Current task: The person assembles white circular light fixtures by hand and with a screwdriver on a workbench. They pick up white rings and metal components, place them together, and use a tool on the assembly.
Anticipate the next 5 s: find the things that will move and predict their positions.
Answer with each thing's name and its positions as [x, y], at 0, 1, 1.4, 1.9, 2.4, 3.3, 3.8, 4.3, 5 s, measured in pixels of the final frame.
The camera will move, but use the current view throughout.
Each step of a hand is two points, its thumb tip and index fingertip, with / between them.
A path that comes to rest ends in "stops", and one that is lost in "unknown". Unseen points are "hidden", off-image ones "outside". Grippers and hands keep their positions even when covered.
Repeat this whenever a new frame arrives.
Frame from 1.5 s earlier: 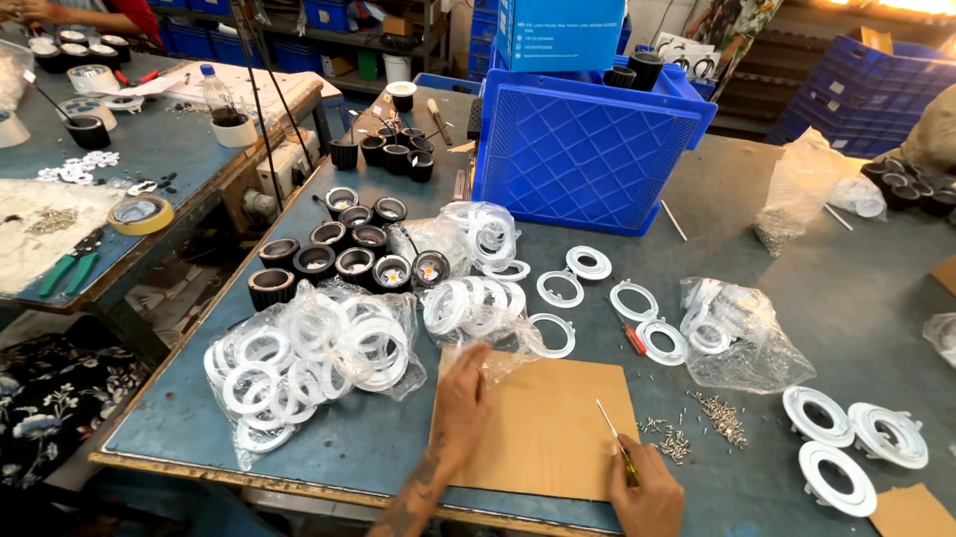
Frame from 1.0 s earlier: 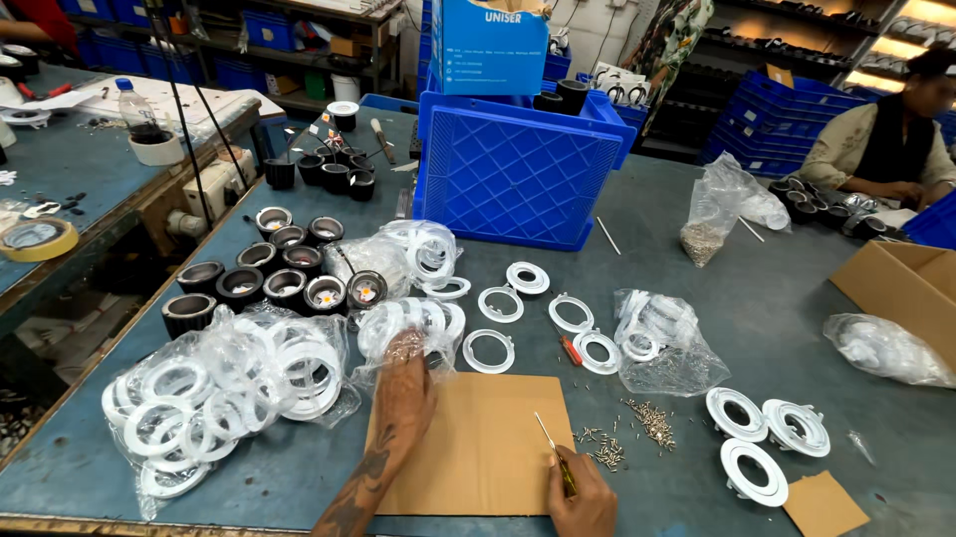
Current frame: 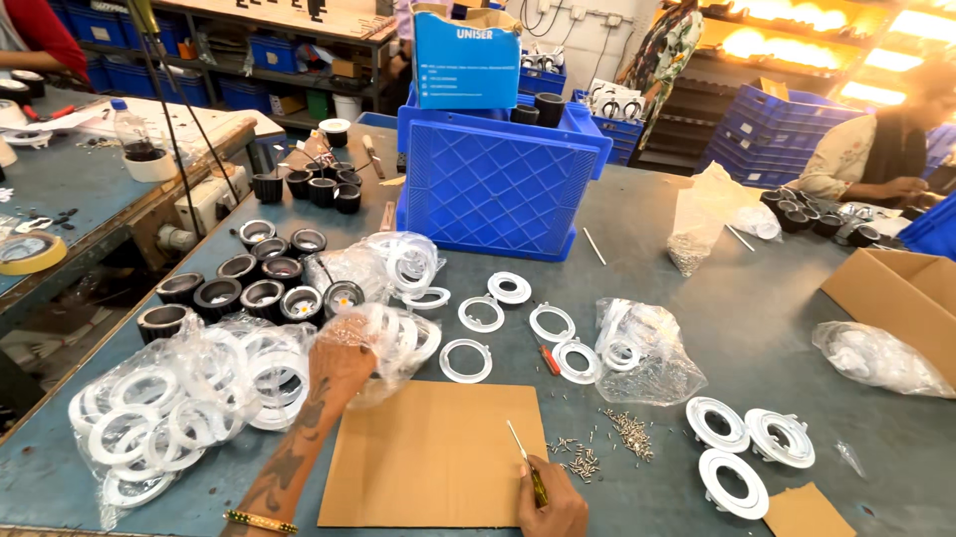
yellow-handled screwdriver: [530, 465] [525, 467] [524, 464] [522, 461] [516, 457] [520, 454] [519, 454] [499, 464] [490, 466]
large white outer ring: hidden [355, 368] [368, 370] [425, 486] [417, 485] [404, 489] [404, 484] [408, 471] [415, 463]
clear plastic bag of large white rings: [382, 343] [368, 363] [364, 363] stops
left hand: [369, 339]/[364, 320] [357, 389]/[347, 394] [367, 380]/[375, 396] [446, 532]/[445, 491] outside/[414, 422] [364, 481]/[430, 467] [365, 479]/[428, 461] [372, 463]/[422, 447] [431, 500]/[413, 413]
right hand: [527, 468]/[530, 457] [522, 470]/[527, 459] [522, 467]/[527, 457] [521, 465]/[527, 456] [517, 462]/[525, 453] [519, 458]/[528, 451] [520, 457]/[527, 451] [504, 470]/[507, 459] [498, 474]/[506, 462]

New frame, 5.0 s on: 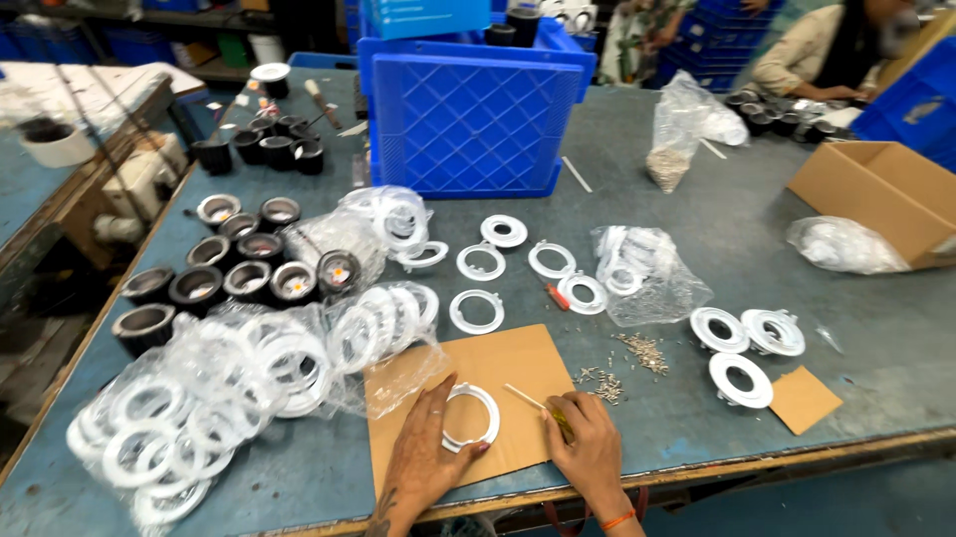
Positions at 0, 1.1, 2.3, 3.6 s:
left hand: [486, 449]/[450, 371] [455, 396]/[458, 372] outside/[437, 482] outside/[434, 481]
right hand: [548, 414]/[552, 401] [597, 260]/[611, 246] outside/[560, 511] [535, 529]/[517, 512]

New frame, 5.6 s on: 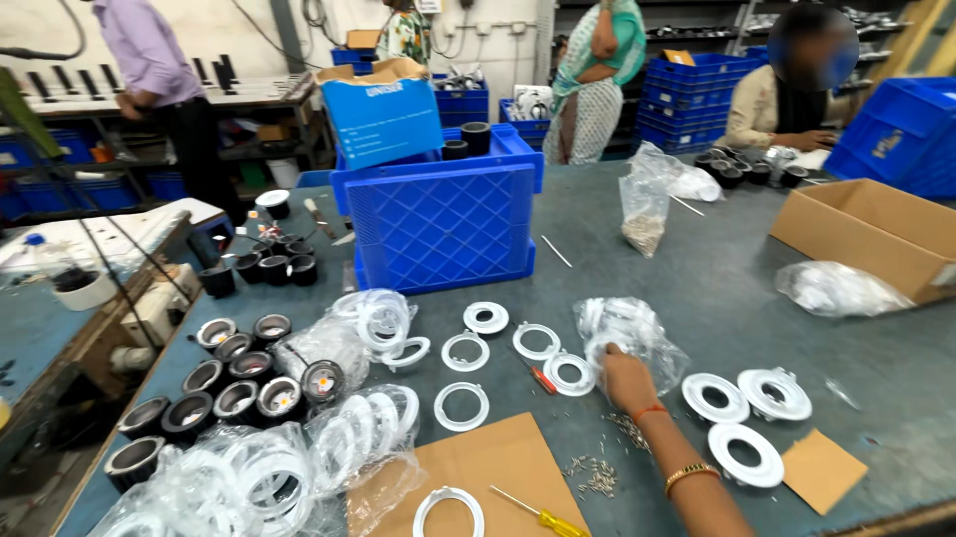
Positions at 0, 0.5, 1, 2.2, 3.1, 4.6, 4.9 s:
small white inner ring: [609, 355] [642, 389] outside outside outside outside outside
right hand: [608, 367]/[602, 360] [639, 396]/[635, 387] outside outside outside outside outside

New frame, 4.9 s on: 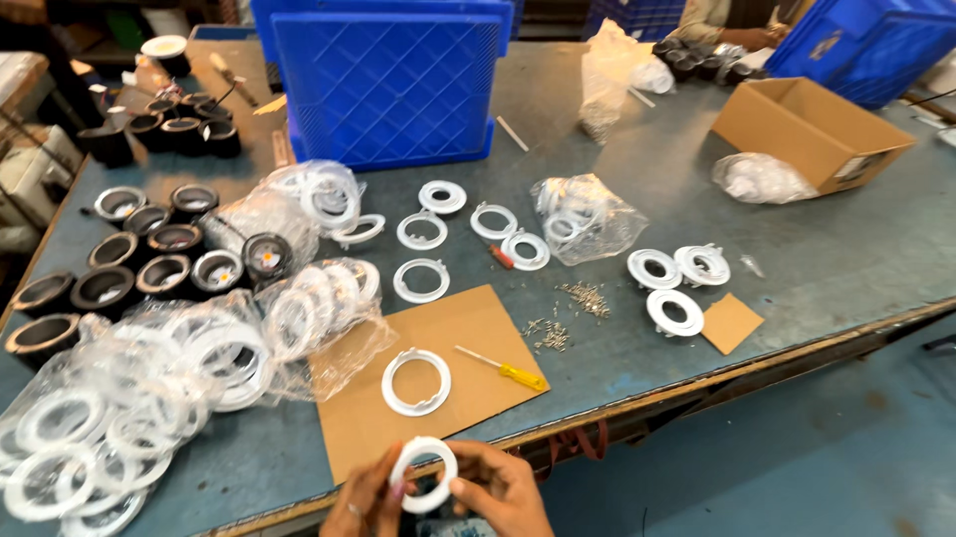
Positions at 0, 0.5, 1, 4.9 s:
small white inner ring: [424, 474] [409, 397] [418, 389] [407, 390]
left hand: [402, 481]/[395, 448] [391, 403]/[392, 373] [403, 412]/[389, 380] unknown
right hand: [454, 479]/[446, 446] [423, 387]/[421, 369] [436, 379]/[437, 367] [423, 393]/[421, 371]

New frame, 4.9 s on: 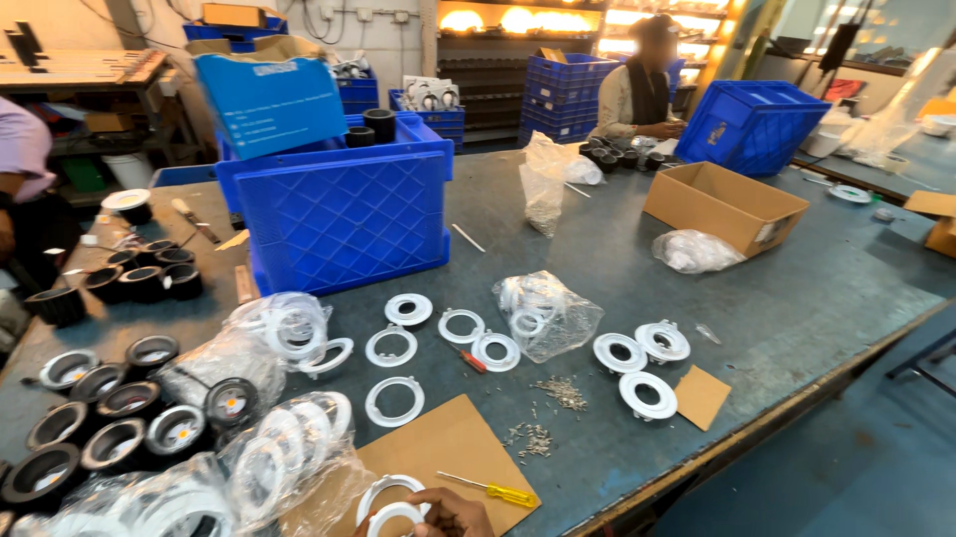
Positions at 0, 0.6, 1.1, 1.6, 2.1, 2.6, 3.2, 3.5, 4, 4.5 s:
small white inner ring: [397, 525] [397, 527] [408, 532] [407, 535] outside [413, 535] [422, 531] stops
right hand: [416, 526]/[411, 499] [418, 519]/[416, 500] [428, 523]/[421, 497] [431, 523]/[420, 496] [435, 516]/[419, 500] [441, 514]/[429, 492] [446, 509]/[436, 489] stops

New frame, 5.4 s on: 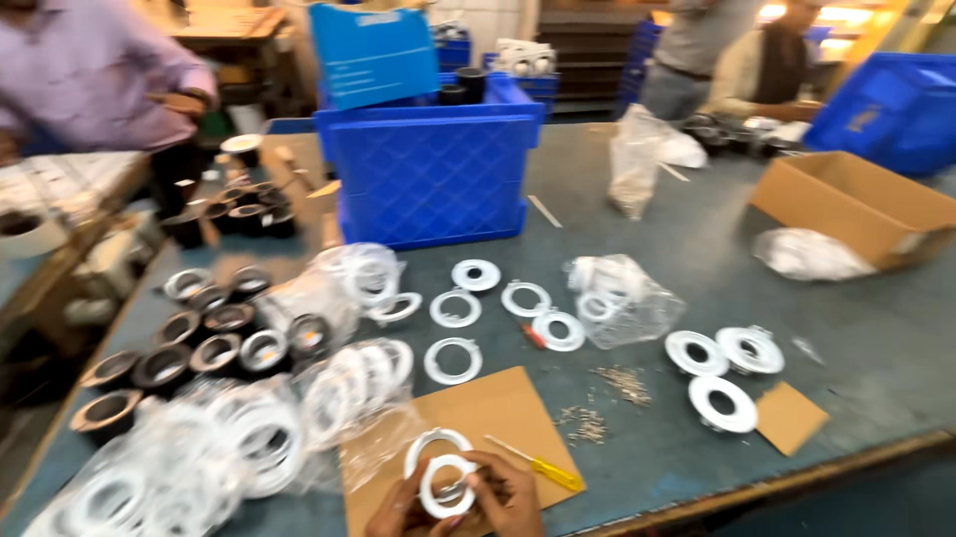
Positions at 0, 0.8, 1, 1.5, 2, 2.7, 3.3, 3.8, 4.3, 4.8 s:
left hand: [451, 514]/[432, 458] [439, 479]/[439, 444] [434, 458]/[440, 452] [449, 499]/[428, 453] [455, 508]/[429, 460] [457, 509]/[429, 456] [452, 506]/[427, 457] [435, 494]/[425, 456] [424, 490]/[424, 459] [426, 474]/[430, 441]

